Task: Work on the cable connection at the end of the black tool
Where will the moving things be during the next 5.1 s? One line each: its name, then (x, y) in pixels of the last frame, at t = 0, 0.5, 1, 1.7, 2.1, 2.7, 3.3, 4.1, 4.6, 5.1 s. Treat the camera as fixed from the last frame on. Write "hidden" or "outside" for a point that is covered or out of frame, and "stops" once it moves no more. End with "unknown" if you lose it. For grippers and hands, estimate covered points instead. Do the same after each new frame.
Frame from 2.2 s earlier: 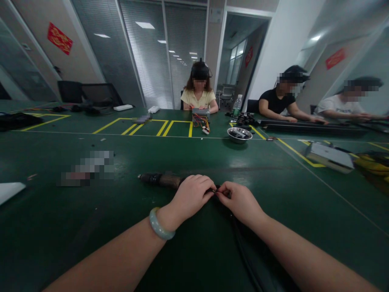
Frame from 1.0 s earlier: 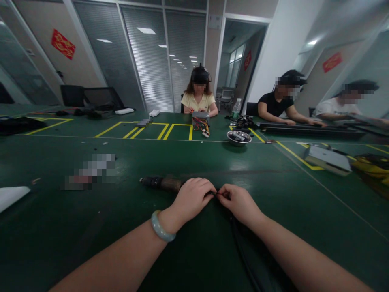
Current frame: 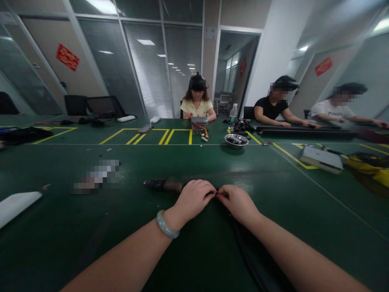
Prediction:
black power cable: (238, 238) (236, 233) (236, 232) (231, 223) (229, 222) (230, 229) (228, 227) (228, 222) (225, 217) (228, 221)

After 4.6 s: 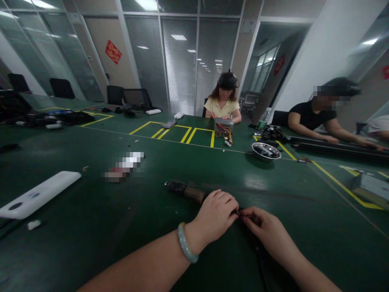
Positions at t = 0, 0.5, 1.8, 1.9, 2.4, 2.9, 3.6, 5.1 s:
black power cable: (259, 258) (263, 265) (276, 285) (275, 286) (275, 287) (274, 284) (269, 272) (269, 272)

